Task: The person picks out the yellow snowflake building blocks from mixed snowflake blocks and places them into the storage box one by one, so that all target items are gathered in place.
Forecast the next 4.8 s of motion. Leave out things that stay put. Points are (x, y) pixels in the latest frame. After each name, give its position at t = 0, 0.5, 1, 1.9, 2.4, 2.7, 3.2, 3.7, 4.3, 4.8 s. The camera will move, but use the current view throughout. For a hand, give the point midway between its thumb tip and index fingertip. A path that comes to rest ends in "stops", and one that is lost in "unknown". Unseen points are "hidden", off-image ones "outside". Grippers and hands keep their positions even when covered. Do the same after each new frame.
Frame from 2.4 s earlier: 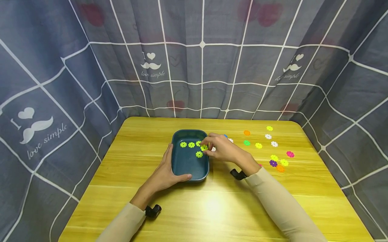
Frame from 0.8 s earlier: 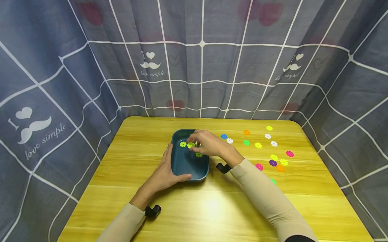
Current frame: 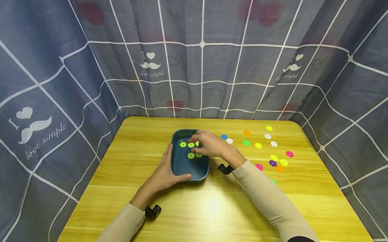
right hand: (188, 149) (195, 148) (202, 148) (217, 149) (223, 149) (227, 148) (235, 146) (243, 146) (253, 147) (256, 147)

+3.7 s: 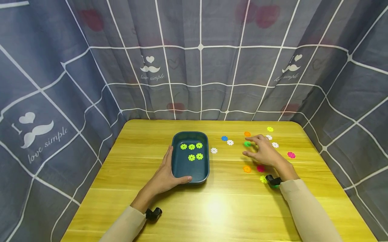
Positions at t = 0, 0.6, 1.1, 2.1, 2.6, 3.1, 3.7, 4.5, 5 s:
yellow snowflake block: (259, 146) (259, 146) (259, 146) (258, 146) (257, 146) (257, 148) (255, 148) (252, 146) (247, 146)
right hand: (244, 147) (253, 148) (257, 148) (257, 149) (256, 148) (255, 151) (253, 151) (250, 149) (245, 148)

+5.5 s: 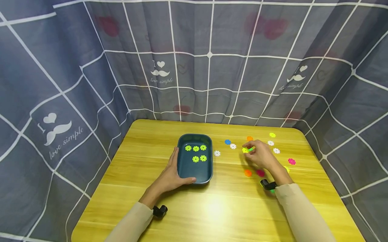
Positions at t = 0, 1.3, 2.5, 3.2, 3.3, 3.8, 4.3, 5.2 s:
yellow snowflake block: (246, 150) (231, 149) (211, 148) (199, 150) (197, 150) (191, 150) (189, 151) (189, 158)
right hand: (244, 152) (229, 151) (209, 151) (196, 152) (194, 152) (188, 152) stops

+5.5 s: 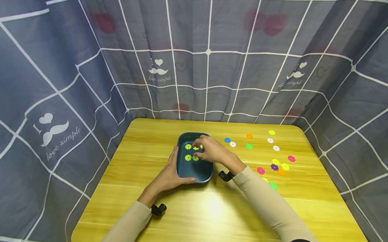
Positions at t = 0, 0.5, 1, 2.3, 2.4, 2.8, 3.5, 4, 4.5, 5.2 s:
yellow snowflake block: (266, 180) (266, 180) (266, 180) (266, 180) (266, 180) (266, 180) (264, 180) (264, 180) (263, 179) (259, 176)
right hand: (192, 153) (204, 154) (221, 158) (258, 177) (259, 179) (262, 181) (262, 183) (262, 184) (261, 183) (257, 179)

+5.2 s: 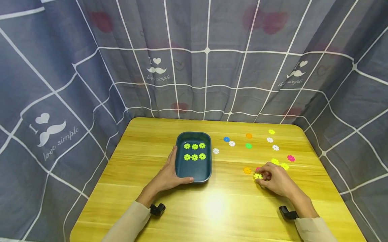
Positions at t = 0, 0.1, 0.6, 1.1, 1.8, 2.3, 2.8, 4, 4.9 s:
yellow snowflake block: (258, 176) (257, 176) (253, 173) (248, 172) (242, 170) (236, 168) (230, 167) (217, 163) (207, 160)
right hand: (256, 179) (255, 179) (252, 177) (247, 176) (240, 173) (235, 172) (228, 170) (214, 166) (203, 163)

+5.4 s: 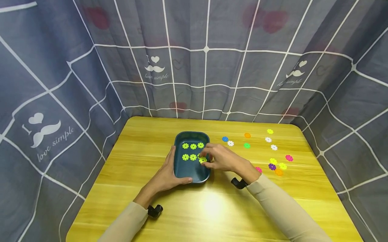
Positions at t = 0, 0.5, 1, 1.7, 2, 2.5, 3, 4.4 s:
yellow snowflake block: (202, 160) (200, 169) stops
right hand: (200, 163) (198, 163) (201, 161) (213, 161) (222, 161) (235, 160) (247, 160) (275, 163)

